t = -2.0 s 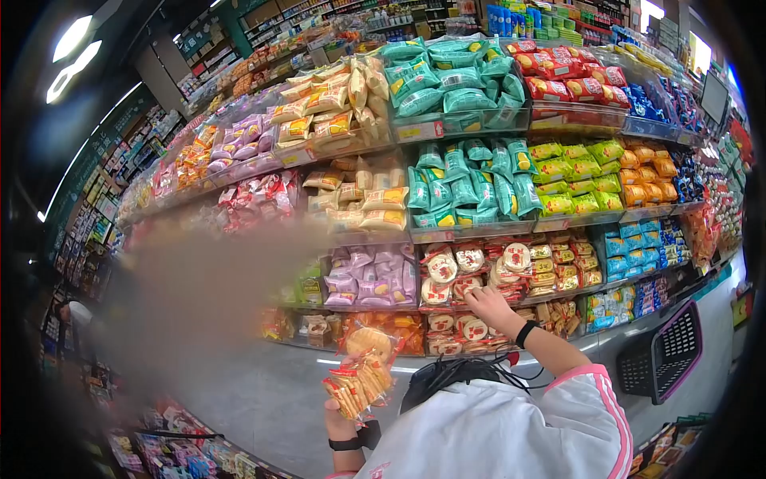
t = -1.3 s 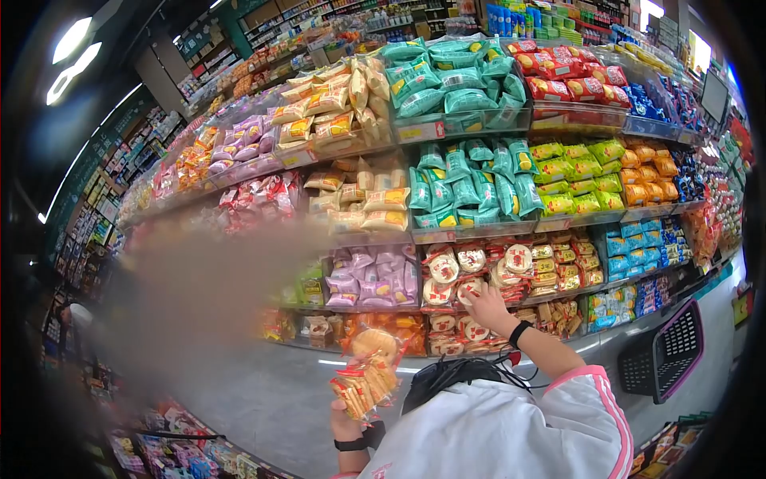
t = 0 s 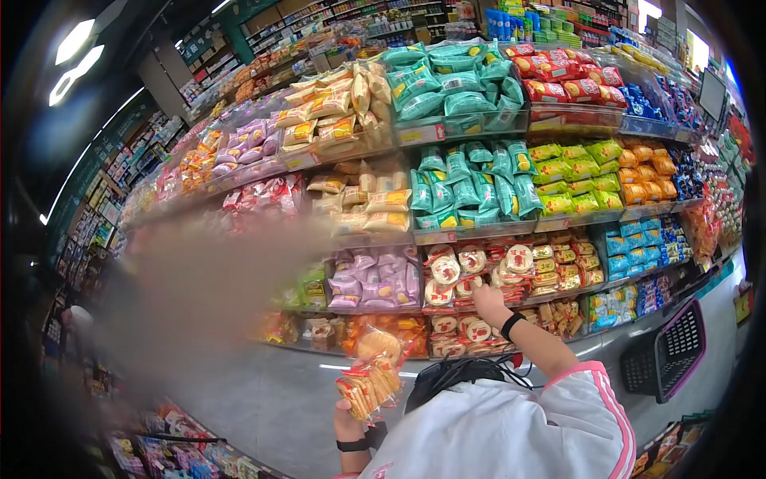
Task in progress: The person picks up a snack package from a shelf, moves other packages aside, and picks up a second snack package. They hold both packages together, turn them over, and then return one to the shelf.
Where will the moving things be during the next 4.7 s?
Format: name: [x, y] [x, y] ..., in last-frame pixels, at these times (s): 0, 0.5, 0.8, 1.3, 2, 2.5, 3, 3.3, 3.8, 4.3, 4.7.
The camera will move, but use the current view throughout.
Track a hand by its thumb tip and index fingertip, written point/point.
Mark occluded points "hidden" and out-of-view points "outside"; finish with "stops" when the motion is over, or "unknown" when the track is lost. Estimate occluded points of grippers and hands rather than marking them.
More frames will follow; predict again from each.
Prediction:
round white rice cracker pack with red print: [445, 269] [445, 269] [445, 269] [445, 269] [439, 275] [440, 277] [439, 279] [437, 282] stops
right hand: [475, 297]/[474, 283] [480, 280]/[468, 254] [477, 286]/[465, 258] [472, 306]/[467, 280] [443, 313]/[431, 276] [453, 294]/[433, 276] [450, 297]/[433, 277] [453, 295]/[444, 276] [474, 291]/[470, 272] [444, 288]/[434, 265] [446, 285]/[438, 263]

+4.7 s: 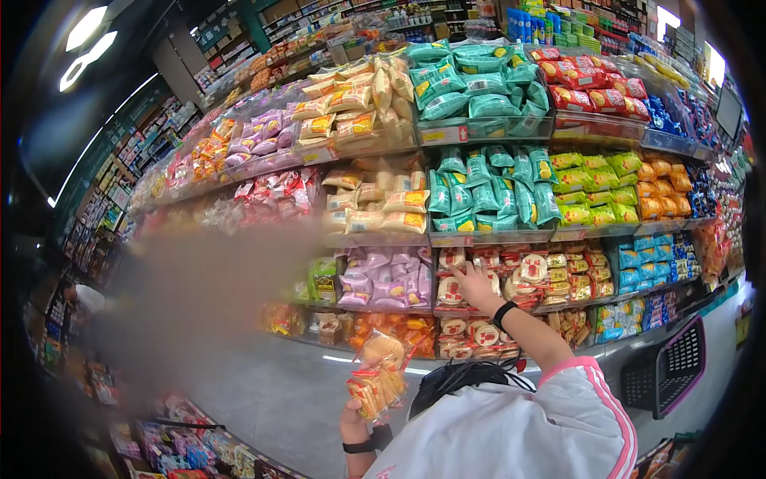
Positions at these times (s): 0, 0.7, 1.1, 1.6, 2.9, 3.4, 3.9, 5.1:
left hand: [357, 404]/[374, 378] [359, 400]/[372, 372] [362, 398]/[379, 373] [365, 393]/[383, 370] [359, 406]/[375, 372] [361, 406]/[375, 381] [368, 403]/[384, 365] [363, 414]/[375, 384]
right hand: [459, 288]/[452, 266] [460, 299]/[451, 283] [501, 277]/[507, 251] [521, 280]/[528, 259] [456, 309]/[451, 293] [490, 301]/[476, 288] [485, 306]/[482, 286] [514, 261]/[516, 256]

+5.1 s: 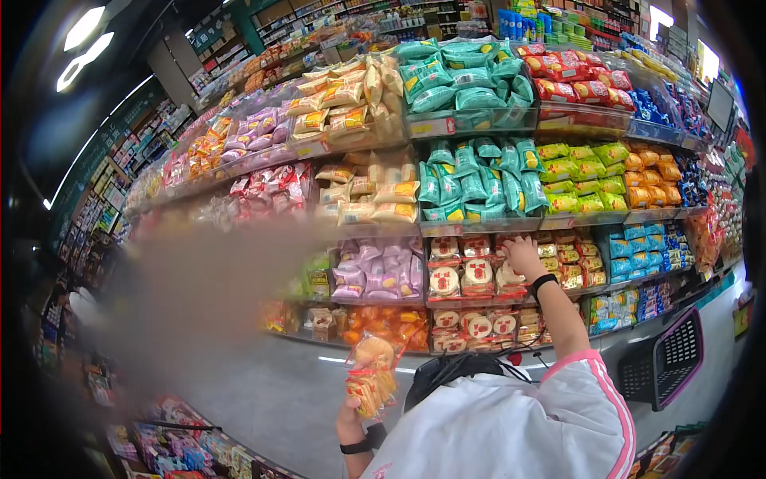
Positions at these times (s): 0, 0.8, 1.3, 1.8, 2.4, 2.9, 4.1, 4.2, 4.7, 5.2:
round white rice cracker pack with red print: [443, 280] [443, 280] [443, 280] [443, 280] [443, 282] [444, 274] [440, 265] [438, 265] [433, 256] [415, 266]
right hand: [505, 251]/[506, 246] [489, 274]/[489, 268] [457, 257]/[452, 249] [451, 257]/[449, 248] [443, 306]/[434, 285] [443, 282]/[437, 270] [448, 263]/[434, 251] [444, 264]/[436, 249] [443, 280]/[443, 258] [425, 277]/[426, 258]

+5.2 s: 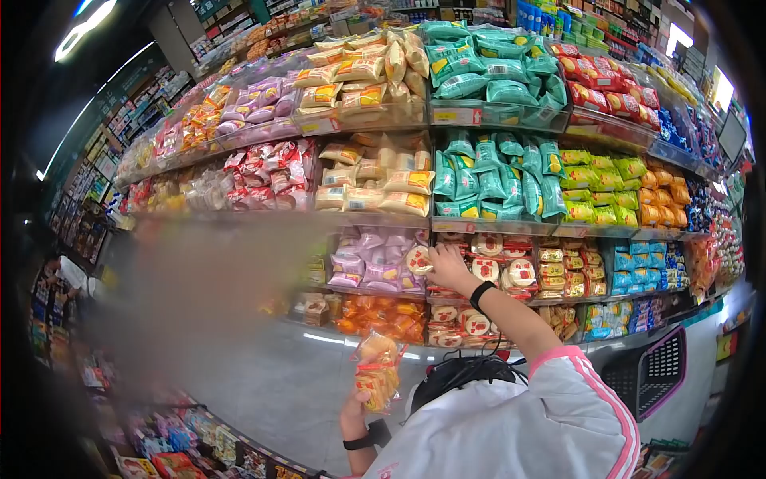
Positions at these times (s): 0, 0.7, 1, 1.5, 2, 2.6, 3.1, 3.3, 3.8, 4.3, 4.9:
bunch of clear-wrapped golden cracker packs: [377, 372] [377, 362] [377, 364] [375, 364] [376, 358] [377, 358] [380, 358] [382, 358] [385, 359] [389, 362] [385, 368]
round white rice cracker pack with red print: [420, 260] [478, 247] [480, 247] hidden hidden hidden hidden hidden hidden hidden hidden
left hand: [365, 397]/[373, 364] [365, 384]/[376, 352] [365, 385]/[377, 353] [364, 385]/[373, 355] [366, 380]/[374, 347] [367, 377]/[376, 348] [370, 378]/[378, 346] [372, 377]/[380, 346] [375, 378]/[383, 349] [379, 382]/[387, 349] [376, 388]/[382, 354]
right hand: [430, 272]/[433, 253] [464, 249]/[465, 241] [468, 248]/[466, 241] [481, 276]/[487, 262] [472, 293]/[478, 260] [472, 290]/[480, 256] [468, 297]/[479, 257] [469, 268]/[483, 245] [501, 257]/[507, 249] [515, 278]/[518, 265] [500, 277]/[505, 260]

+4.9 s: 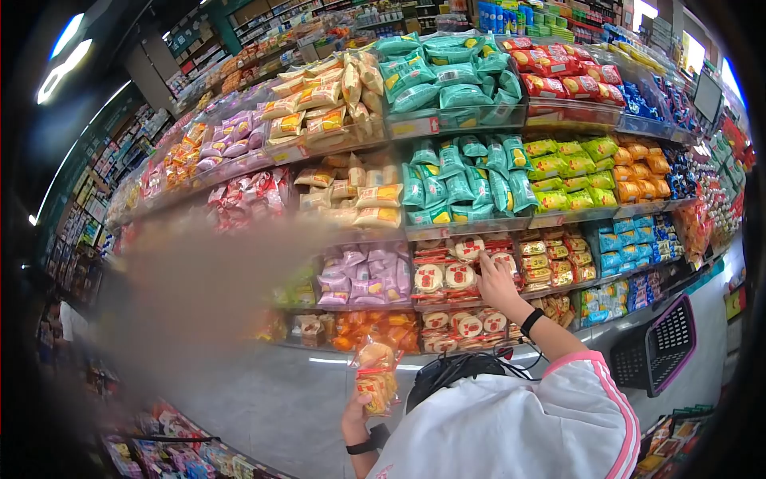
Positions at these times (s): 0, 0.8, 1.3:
round white rice cracker pack with red print: [469, 249] [463, 271] [470, 258]
right hand: [480, 276]/[483, 259] [470, 290]/[469, 275] [476, 255]/[479, 238]

